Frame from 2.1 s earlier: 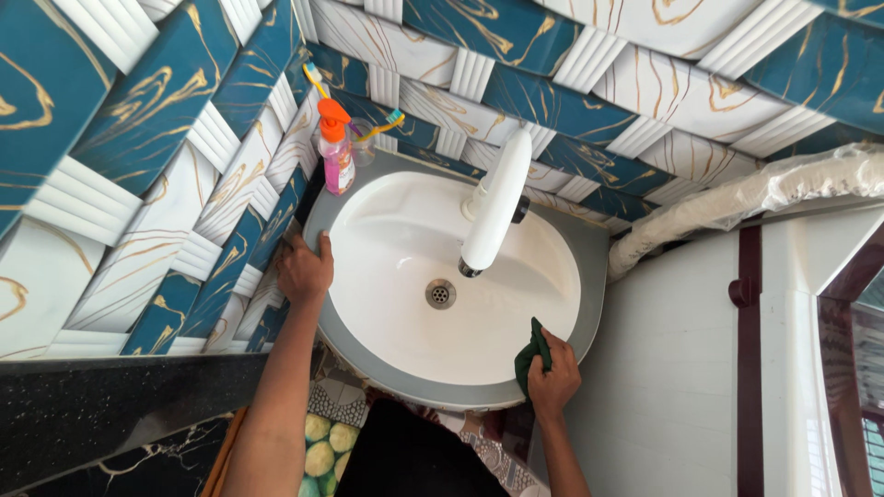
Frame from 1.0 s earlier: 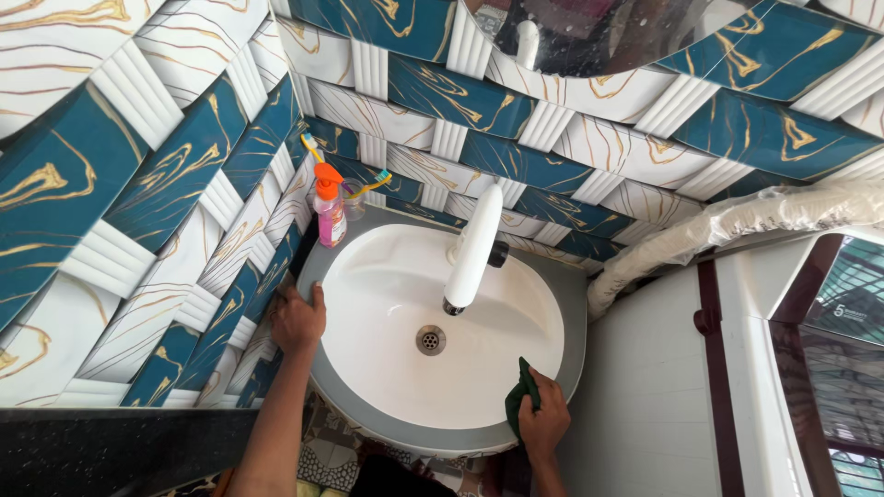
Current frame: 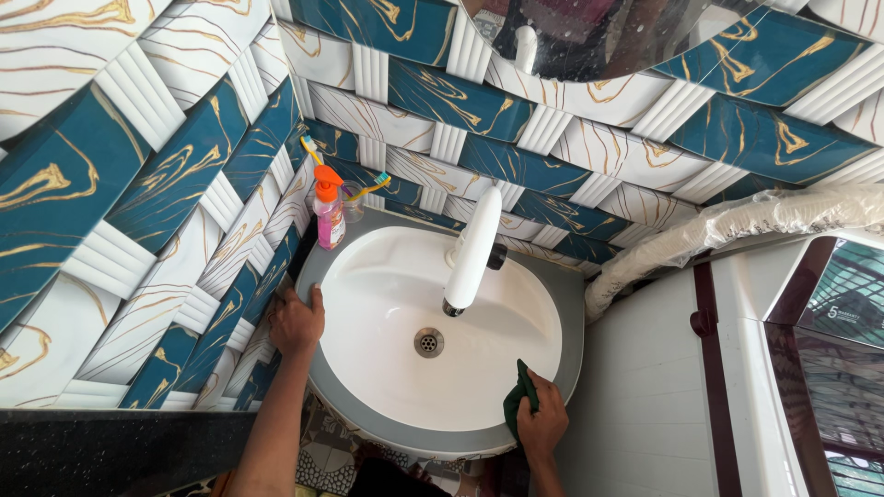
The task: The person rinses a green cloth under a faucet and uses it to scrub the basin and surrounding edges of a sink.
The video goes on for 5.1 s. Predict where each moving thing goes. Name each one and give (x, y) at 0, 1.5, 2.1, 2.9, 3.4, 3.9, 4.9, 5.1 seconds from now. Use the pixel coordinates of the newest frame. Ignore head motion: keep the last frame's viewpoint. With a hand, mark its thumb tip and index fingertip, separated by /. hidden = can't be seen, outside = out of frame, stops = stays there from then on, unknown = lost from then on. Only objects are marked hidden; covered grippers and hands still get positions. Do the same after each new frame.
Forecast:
left hand: (318, 289)/(294, 296) (317, 290)/(293, 298) (318, 289)/(296, 300) (318, 286)/(295, 297) (319, 287)/(295, 294) (320, 292)/(292, 292) (323, 298)/(287, 290) (327, 305)/(287, 292)

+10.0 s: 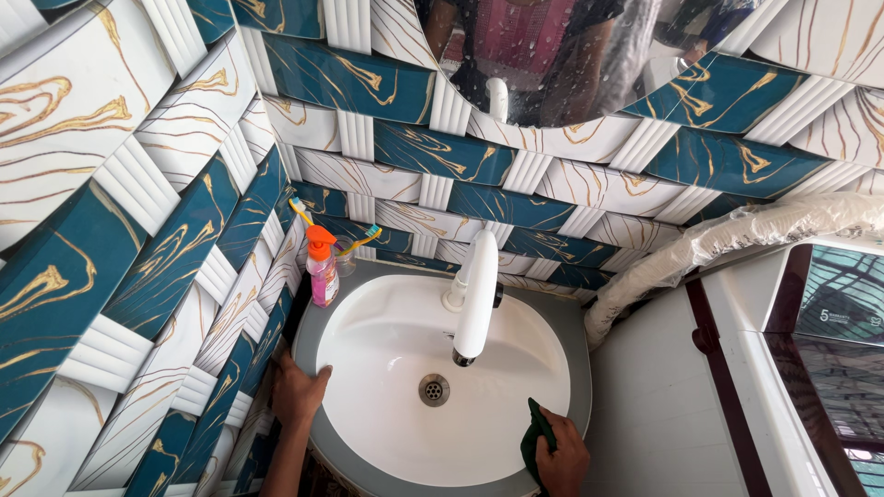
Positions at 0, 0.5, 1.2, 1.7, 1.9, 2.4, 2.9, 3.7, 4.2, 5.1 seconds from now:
dark green cloth: (536, 435) (537, 433) (537, 432) (539, 433) (541, 435) (544, 441) (543, 435) (523, 418) (406, 286) (377, 289)
left hand: (330, 370)/(285, 353) (331, 371)/(284, 354) (330, 370)/(285, 353) (332, 371)/(288, 356) (334, 374)/(289, 357) (338, 376)/(292, 357) (338, 370)/(294, 352) (334, 357)/(293, 350) (325, 352)/(294, 349) (325, 347)/(294, 344)
right hand: (548, 436)/(544, 411) (549, 436)/(544, 409) (550, 434)/(545, 408) (551, 436)/(548, 410) (552, 436)/(549, 412) (557, 441)/(553, 415) (557, 436)/(552, 408) (534, 411)/(531, 385) (407, 281)/(409, 276) (377, 287)/(379, 287)

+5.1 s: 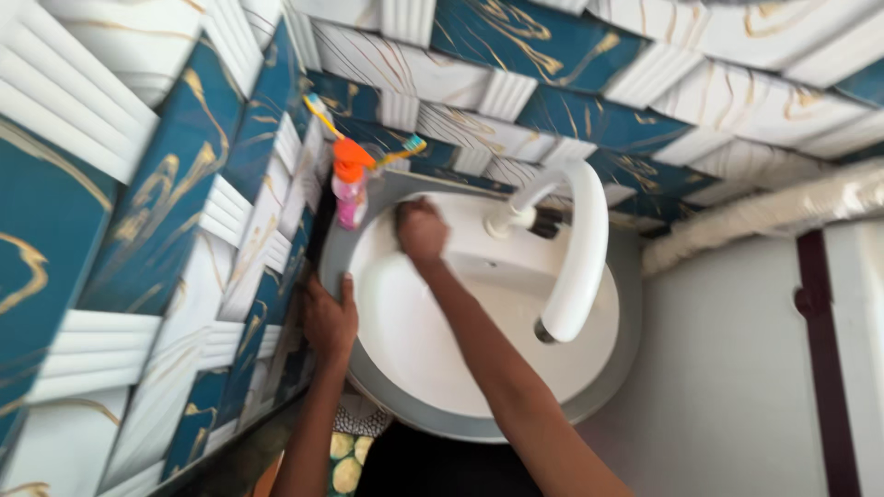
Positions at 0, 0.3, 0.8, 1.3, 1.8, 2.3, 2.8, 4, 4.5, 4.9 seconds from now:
dark green cloth: (403, 215) (415, 365) (598, 371) (586, 366) (588, 368) (587, 368) (584, 366) (595, 358) (613, 288) (625, 239)
left hand: (348, 278)/(312, 273) (342, 281)/(312, 280) (347, 277)/(314, 276) (344, 280)/(315, 282) (344, 279)/(314, 279) (343, 281)/(316, 282) (340, 281)/(310, 279) (358, 295)/(311, 280) stops
right hand: (404, 213)/(405, 212) (402, 363)/(409, 353) (609, 354)/(617, 347) (593, 357)/(600, 348) (594, 358)/(601, 347) (594, 358)/(601, 349) (592, 358)/(598, 349) (606, 342)/(611, 332) (540, 241)/(553, 218) (623, 250)/(626, 234)

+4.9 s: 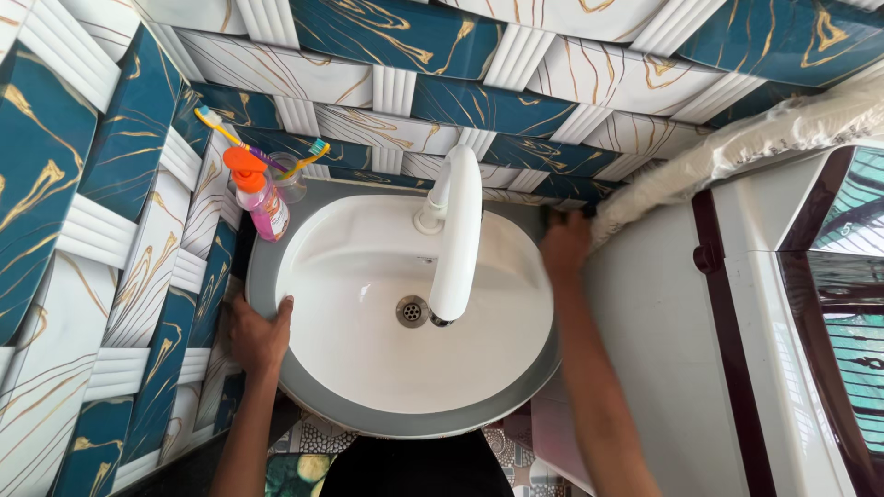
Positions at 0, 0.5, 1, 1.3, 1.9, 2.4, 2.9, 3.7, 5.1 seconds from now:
dark green cloth: (555, 217) (559, 221) (541, 217) (511, 240) (495, 209) (488, 238) (484, 229) (477, 214) (476, 229)
right hand: (554, 228)/(555, 213) (542, 223)/(546, 222) (546, 232)/(545, 209) (484, 234)/(489, 221) (447, 237)/(451, 210) (453, 217)/(460, 189) (457, 229)/(462, 201) (477, 224)/(456, 211) (454, 217)/(474, 202)

